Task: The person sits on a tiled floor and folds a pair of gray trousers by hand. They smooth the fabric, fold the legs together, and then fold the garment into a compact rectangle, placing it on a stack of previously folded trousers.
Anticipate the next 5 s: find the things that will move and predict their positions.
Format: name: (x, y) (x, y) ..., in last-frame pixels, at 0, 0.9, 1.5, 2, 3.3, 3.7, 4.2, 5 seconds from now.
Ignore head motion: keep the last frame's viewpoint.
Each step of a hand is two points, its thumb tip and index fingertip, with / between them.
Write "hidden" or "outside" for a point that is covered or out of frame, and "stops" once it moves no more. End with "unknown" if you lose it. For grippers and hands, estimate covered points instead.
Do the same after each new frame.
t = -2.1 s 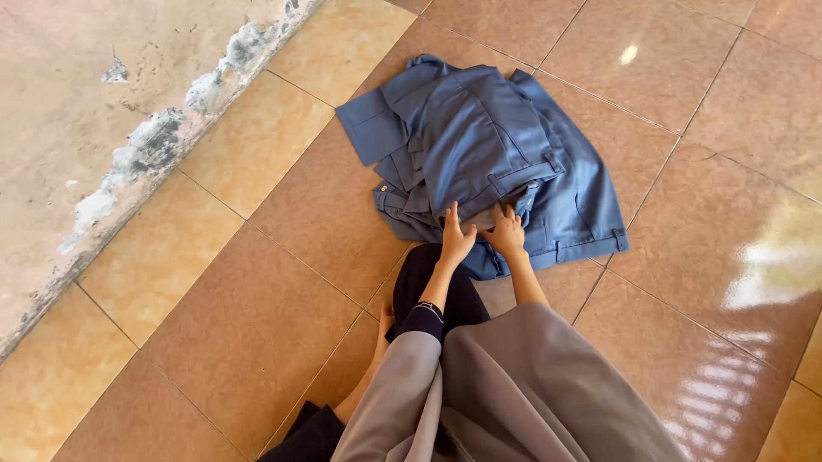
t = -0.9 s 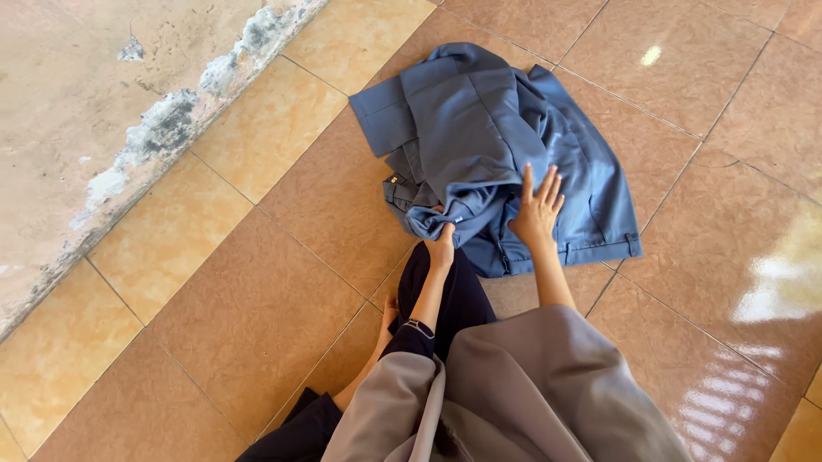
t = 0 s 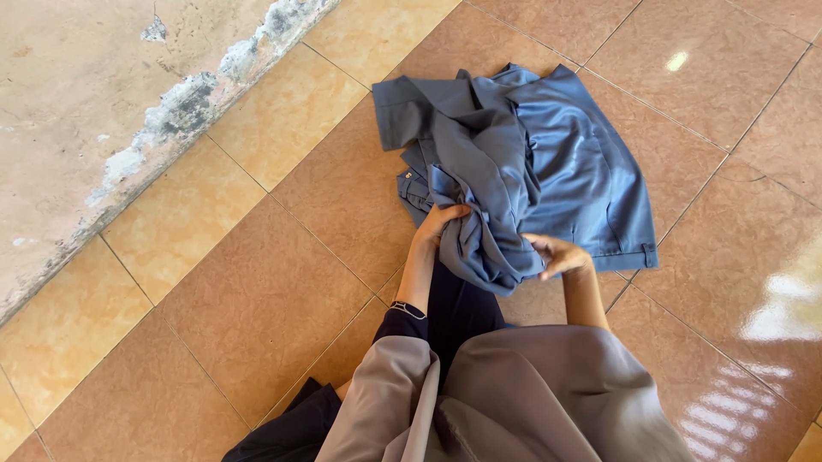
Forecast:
blue-gray trousers: (473, 180) (480, 176) (394, 191) (271, 271) (289, 295) (283, 294) (292, 294) (278, 302)
left hand: (476, 206)/(463, 184) (446, 191)/(420, 177) (361, 218)/(347, 220) (240, 307)/(214, 323) (261, 362)/(260, 368) (245, 367)/(266, 357) (234, 382)/(264, 353) (263, 345)/(234, 365)
right hand: (542, 282)/(514, 241) (521, 188)/(522, 187) (442, 201)/(451, 196) (349, 256)/(349, 247) (338, 307)/(335, 303) (327, 321)/(332, 294) (338, 280)/(356, 267) (324, 299)/(313, 286)

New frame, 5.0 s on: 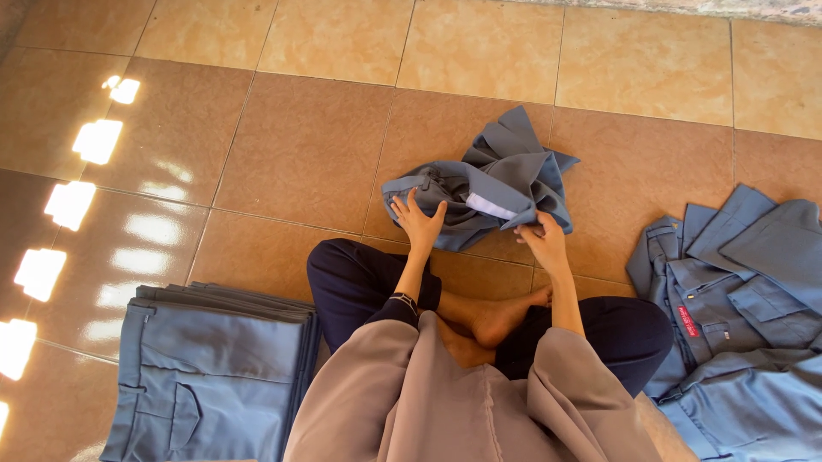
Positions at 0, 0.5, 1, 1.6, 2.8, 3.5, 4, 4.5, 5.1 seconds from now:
blue-gray trousers: (491, 190) (493, 202) (477, 197) (479, 216) (452, 193) (514, 132) (509, 166) (507, 180) (505, 188)
left hand: (446, 202)/(413, 189) (433, 209)/(414, 210) (405, 199)/(399, 197) (439, 207)/(434, 195) (363, 185)/(378, 169) (377, 152)/(373, 139) (344, 172)/(325, 169) (482, 237)/(482, 230) (469, 241)/(466, 231)
right hand: (520, 228)/(524, 211) (498, 262)/(497, 249) (533, 219)/(542, 221) (481, 183)/(496, 179) (507, 246)/(512, 237) (641, 138)/(644, 127) (550, 227)/(554, 228) (528, 242)/(530, 237) (518, 246)/(523, 245)

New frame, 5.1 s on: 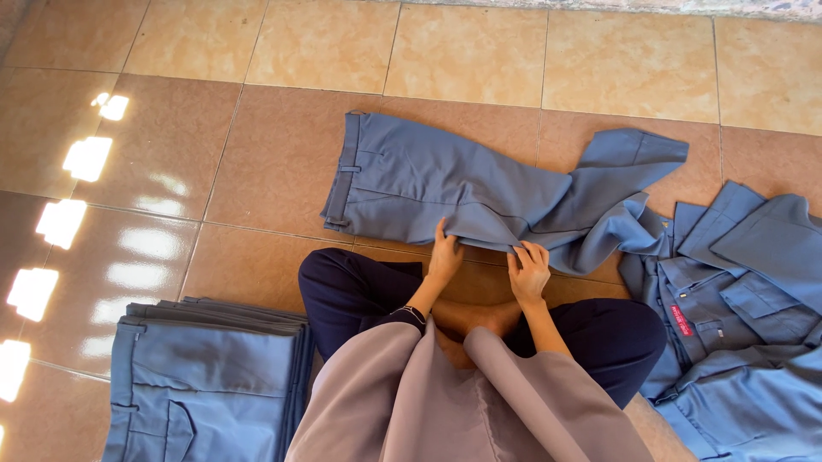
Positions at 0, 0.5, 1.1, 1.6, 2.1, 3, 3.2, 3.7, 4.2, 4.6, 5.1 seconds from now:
blue-gray trousers: (495, 193) (482, 182) (455, 186) (451, 181) (442, 185) (437, 201) (437, 190) (484, 197) (498, 132) (465, 176) (466, 181)
left hand: (461, 246)/(458, 237) (428, 185)/(426, 181) (447, 174)/(450, 171) (449, 187)/(447, 190) (404, 160)/(402, 160) (389, 154)/(392, 155) (384, 152)/(376, 162) (407, 167)/(389, 156) (409, 128)/(349, 82) (359, 220)/(350, 221) (437, 235)/(416, 200)
right hand: (509, 250)/(515, 249) (507, 244)/(516, 222) (436, 249)/(444, 216) (520, 185)/(564, 192) (549, 225)/(558, 214) (471, 271)/(475, 253) (554, 233)/(561, 235) (620, 221)/(614, 222) (723, 165)/(733, 134) (567, 248)/(571, 239) (560, 254)/(570, 242)

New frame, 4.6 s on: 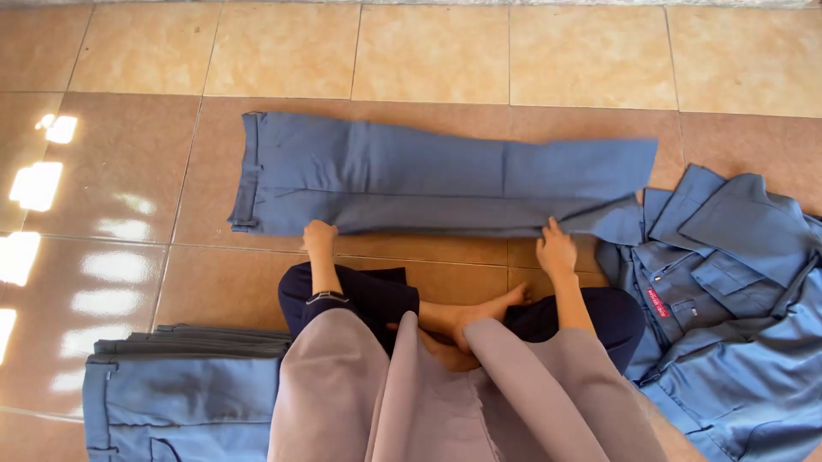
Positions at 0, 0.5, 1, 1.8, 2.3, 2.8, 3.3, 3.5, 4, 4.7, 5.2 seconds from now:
blue-gray trousers: (437, 177) (438, 181) (402, 186) (391, 187) (388, 187) (391, 187) (391, 189) (389, 189) (408, 190) (392, 186) (390, 189)
left hand: (333, 229)/(324, 231) (413, 238)/(390, 205) (361, 223)/(336, 209) (395, 243)/(385, 209) (394, 242)/(386, 212) (388, 232)/(386, 227) (386, 241)/(381, 233) (385, 242)/(380, 231) (405, 248)/(389, 220) (403, 241)/(391, 227) (492, 228)/(483, 234)
right hand: (541, 241)/(544, 232) (535, 248)/(544, 234) (543, 242)/(556, 236) (513, 219)/(496, 224) (559, 211)/(553, 217) (567, 234)/(579, 237) (564, 245)/(583, 246) (563, 247)/(583, 246) (622, 222)/(632, 228) (512, 242)/(513, 233) (492, 246)/(492, 236)

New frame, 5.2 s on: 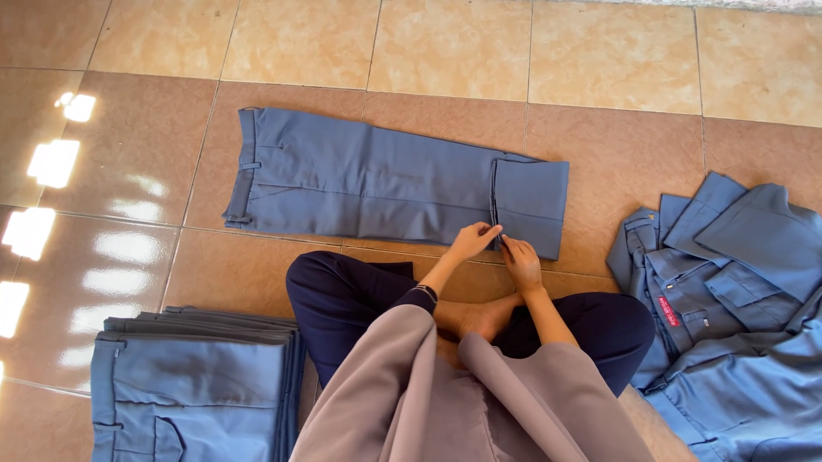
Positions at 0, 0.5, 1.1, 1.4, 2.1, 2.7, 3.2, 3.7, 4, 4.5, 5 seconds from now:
blue-gray trousers: (401, 182) (391, 181) (369, 178) (369, 179) (460, 195) (491, 204) (468, 199) (462, 198) (459, 199) (452, 196) (425, 193)
left hand: (502, 226)/(492, 232) (445, 217)/(443, 208) (359, 212)/(354, 202) (368, 216)/(360, 207) (399, 224)/(376, 198) (405, 224)/(380, 200) (405, 223)/(381, 200) (426, 222)/(425, 218) (510, 225)/(504, 230) (464, 212)/(458, 209) (366, 196)/(362, 194)
right hand: (501, 244)/(502, 235) (513, 242)/(529, 224) (486, 236)/(499, 222) (483, 236)/(496, 228) (609, 230)/(614, 233) (615, 227)/(626, 221) (511, 241)/(512, 230) (506, 242)/(511, 240) (504, 245)/(506, 244) (514, 239)/(531, 222) (470, 270)/(475, 235)

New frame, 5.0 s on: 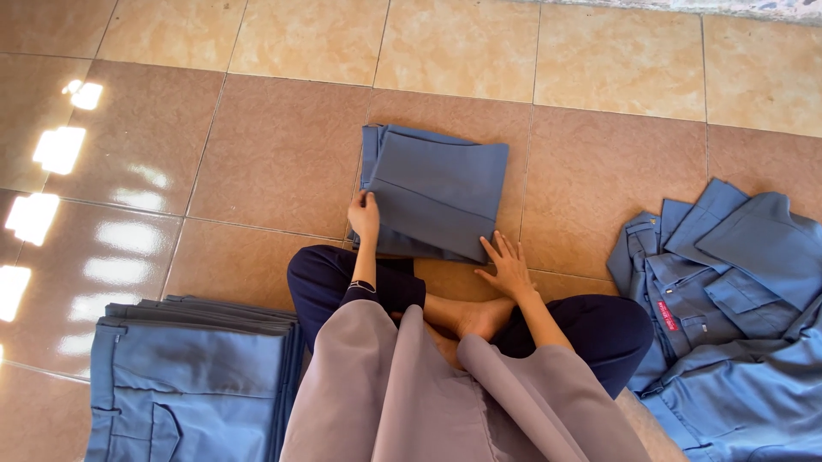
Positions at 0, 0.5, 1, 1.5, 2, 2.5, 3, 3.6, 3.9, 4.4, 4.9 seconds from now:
blue-gray trousers: (430, 193) (419, 189) (462, 190) (466, 196) (472, 192) (469, 194) (469, 200) (470, 200) (471, 199) (523, 149) (487, 186)
left hand: (371, 194)/(367, 192) (423, 240)/(398, 208) (418, 241)/(441, 224) (427, 242)/(408, 233) (414, 222)/(403, 206) (431, 222)/(415, 215) (427, 237)/(407, 229) (424, 242)/(403, 211) (442, 277)/(442, 227) (512, 254)/(519, 236) (466, 233)/(465, 228)
right hand: (472, 271)/(479, 236) (473, 263)/(464, 244) (446, 266)/(450, 263) (519, 242)/(529, 235) (492, 250)/(502, 243) (499, 246)/(502, 250) (503, 250)/(508, 251) (501, 248)/(531, 239) (507, 235)/(522, 220) (460, 198)/(469, 163) (444, 235)/(450, 231)

